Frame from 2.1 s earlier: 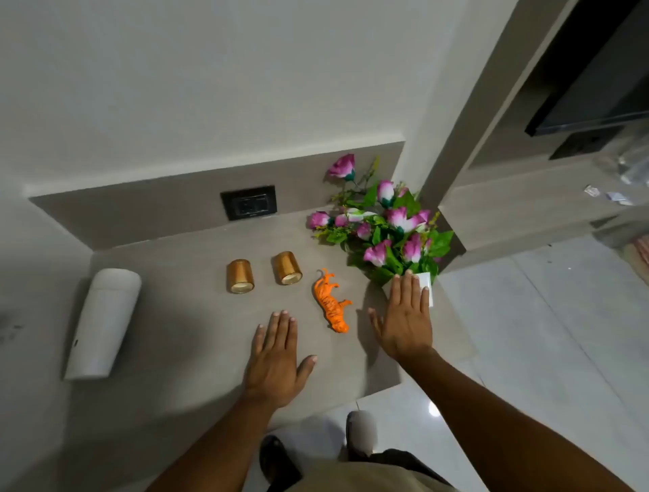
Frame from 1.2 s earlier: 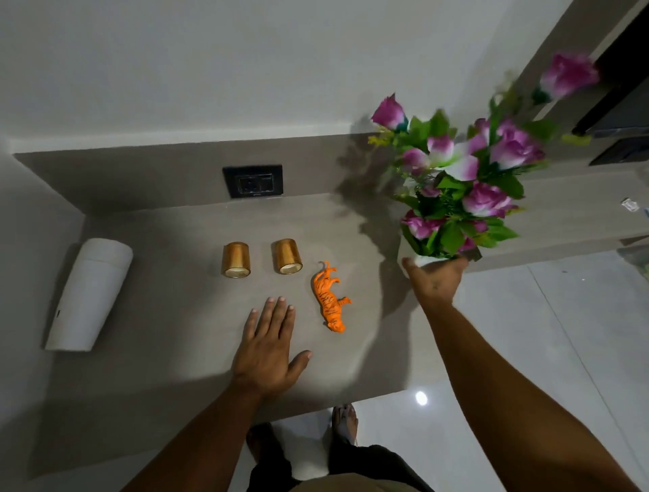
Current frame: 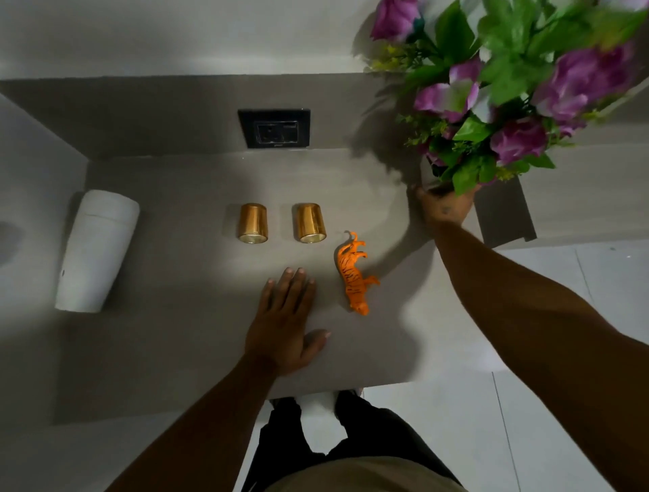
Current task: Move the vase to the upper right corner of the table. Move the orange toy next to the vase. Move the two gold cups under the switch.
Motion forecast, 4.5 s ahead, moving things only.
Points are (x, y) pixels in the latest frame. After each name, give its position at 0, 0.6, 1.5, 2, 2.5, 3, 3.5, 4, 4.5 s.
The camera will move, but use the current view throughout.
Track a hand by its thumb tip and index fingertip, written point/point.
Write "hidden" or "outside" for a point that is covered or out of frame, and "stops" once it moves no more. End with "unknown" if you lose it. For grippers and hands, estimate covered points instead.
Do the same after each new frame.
orange toy tiger: (353, 276) (353, 276) (395, 210) (391, 202) stops
gold candle cup: (253, 223) (253, 223) (253, 223) (253, 223) (253, 223) (253, 223) (253, 215) (245, 193) (238, 179)
gold candle cup: (309, 222) (309, 222) (309, 222) (309, 222) (309, 222) (309, 222) (307, 209) (317, 181) (318, 175)
left hand: (324, 328)/(309, 282) (326, 328)/(309, 280) (327, 327)/(311, 278) (326, 328)/(310, 279) (315, 331)/(289, 282) (296, 306)/(248, 279) (270, 228)/(240, 209) (258, 201)/(241, 185) (256, 193)/(232, 174)
right hand: (413, 186)/(460, 175) (385, 302)/(403, 279) (386, 226)/(386, 227) (384, 215)/(387, 217) (326, 293)/(347, 260) (321, 293)/(353, 257) (289, 227)/(318, 204) (297, 188)/(323, 172) (304, 191)/(324, 181)

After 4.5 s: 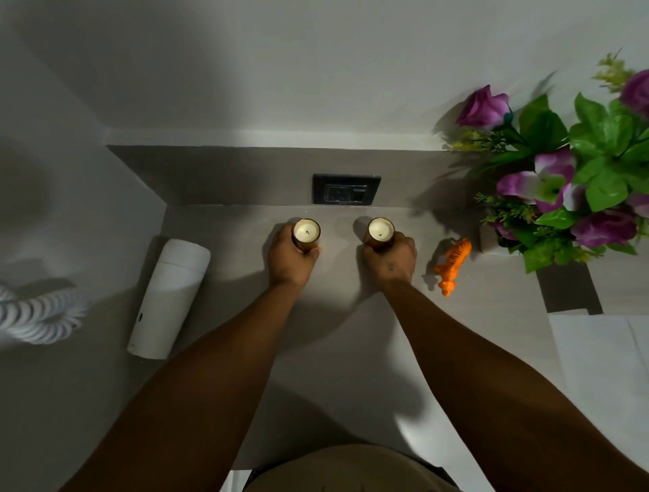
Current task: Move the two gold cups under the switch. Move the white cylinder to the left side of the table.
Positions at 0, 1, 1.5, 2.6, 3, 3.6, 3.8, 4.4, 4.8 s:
white cylindrical dispenser: (169, 298) (169, 298) (169, 298) (182, 214) (179, 206) (158, 201) (159, 201) (153, 201) (153, 201)
left hand: (319, 248)/(298, 228) (310, 316)/(288, 286) (243, 330)/(204, 293) (181, 211)/(154, 174) (179, 215)/(150, 179) (164, 209)/(124, 165) (164, 212)/(125, 165) (352, 342)/(323, 293) (366, 337)/(339, 288)
right hand: (363, 247)/(382, 237) (322, 339)/(342, 299) (322, 340)/(341, 298) (324, 341)/(342, 301) (323, 340)/(341, 300) (323, 342)/(341, 300) (324, 341)/(342, 300) (365, 332)/(385, 298) (384, 334)/(406, 301)

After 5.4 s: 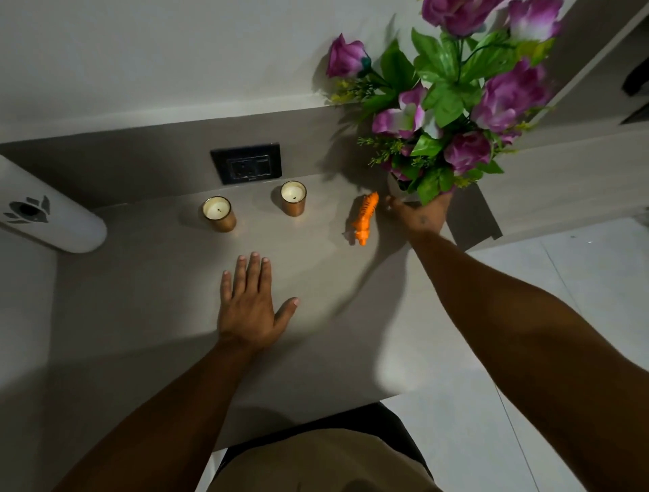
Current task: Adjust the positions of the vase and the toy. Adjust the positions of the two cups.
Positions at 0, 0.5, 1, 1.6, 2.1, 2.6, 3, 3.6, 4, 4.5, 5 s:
left hand: (294, 296)/(263, 259) (293, 296)/(263, 260) (293, 297)/(264, 261) (292, 295)/(264, 259) (292, 296)/(263, 259) (270, 296)/(235, 262) (231, 245)/(191, 227) (231, 220)/(201, 208) (231, 218)/(199, 204) (227, 251)/(199, 230) (121, 245)/(38, 179)
right hand: (388, 198)/(435, 180) (393, 194)/(428, 181) (354, 264)/(380, 232) (354, 236)/(365, 203) (343, 251)/(373, 222) (288, 303)/(311, 265) (279, 229)/(308, 205) (279, 205)/(301, 191) (278, 205)/(305, 188) (249, 277)/(278, 241) (231, 324)/(249, 278)

